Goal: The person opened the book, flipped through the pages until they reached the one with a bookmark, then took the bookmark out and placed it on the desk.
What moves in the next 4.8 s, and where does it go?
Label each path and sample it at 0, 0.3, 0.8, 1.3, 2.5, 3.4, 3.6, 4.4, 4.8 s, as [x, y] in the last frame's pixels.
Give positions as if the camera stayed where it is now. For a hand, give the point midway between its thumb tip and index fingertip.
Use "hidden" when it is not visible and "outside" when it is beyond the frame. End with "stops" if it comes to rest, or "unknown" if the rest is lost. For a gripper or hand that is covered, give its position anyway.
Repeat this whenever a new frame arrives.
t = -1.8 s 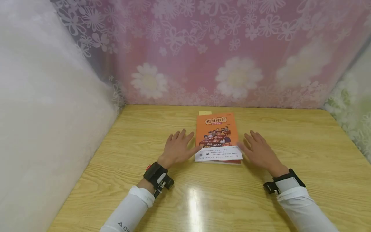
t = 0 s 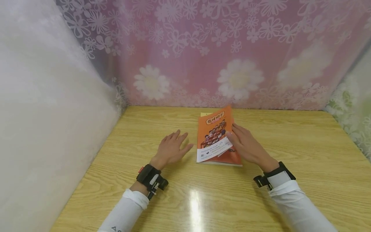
orange paperback book: [218, 138] [217, 138] [215, 138] [215, 140] [206, 139] stops
left hand: [192, 139] [191, 139] [195, 136] [200, 132] [183, 141] [186, 149] [186, 150] [187, 147] [196, 146]
right hand: [231, 129] [228, 124] [218, 123] [210, 125] [221, 131] [232, 140] [233, 143] [233, 147] [232, 143]

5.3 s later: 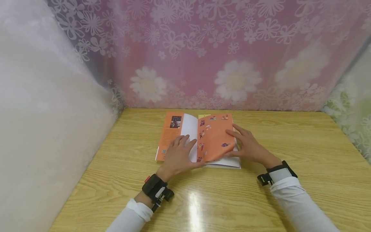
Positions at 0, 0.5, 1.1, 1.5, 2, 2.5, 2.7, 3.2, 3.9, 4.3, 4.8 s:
left hand: [202, 152] [208, 149] [198, 144] [191, 145] [186, 147] [188, 152] [188, 152] [186, 153] [188, 154] [199, 154] [206, 153]

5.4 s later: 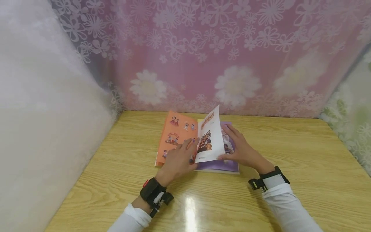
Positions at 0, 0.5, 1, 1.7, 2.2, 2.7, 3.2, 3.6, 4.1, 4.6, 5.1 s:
left hand: [200, 151] [193, 148] [181, 145] [186, 155] [184, 159] [191, 158] [198, 159] [198, 158] [191, 148] [177, 142] [181, 146]
right hand: [222, 142] [224, 145] [226, 146] [228, 150] [230, 154] [228, 152] [226, 147] [223, 145] unknown

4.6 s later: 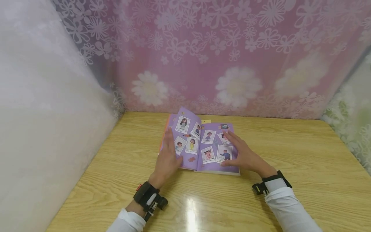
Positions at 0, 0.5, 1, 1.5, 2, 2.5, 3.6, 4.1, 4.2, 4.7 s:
left hand: [178, 143] [182, 147] [186, 154] [189, 156] [198, 160] [200, 163] [194, 151] [179, 146] [179, 146] [182, 151]

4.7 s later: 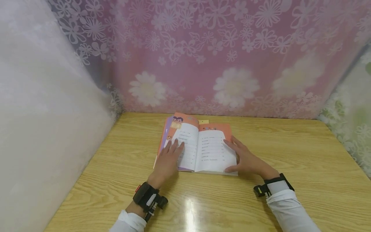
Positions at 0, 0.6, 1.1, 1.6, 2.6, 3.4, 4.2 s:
left hand: [180, 152] [183, 158] [193, 162] [200, 163] [194, 153] [178, 147] [187, 153]
right hand: [227, 155] [229, 155] [227, 152] [222, 146] [222, 147] [225, 152] [228, 156]

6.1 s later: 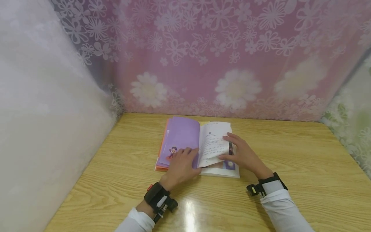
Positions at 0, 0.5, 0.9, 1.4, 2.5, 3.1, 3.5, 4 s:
left hand: [202, 158] [199, 155] [189, 147] [176, 146] [187, 155] [202, 161] [207, 160] [202, 154]
right hand: [224, 147] [228, 147] [230, 148] [232, 151] [229, 156] [226, 150] [224, 147] [227, 146]

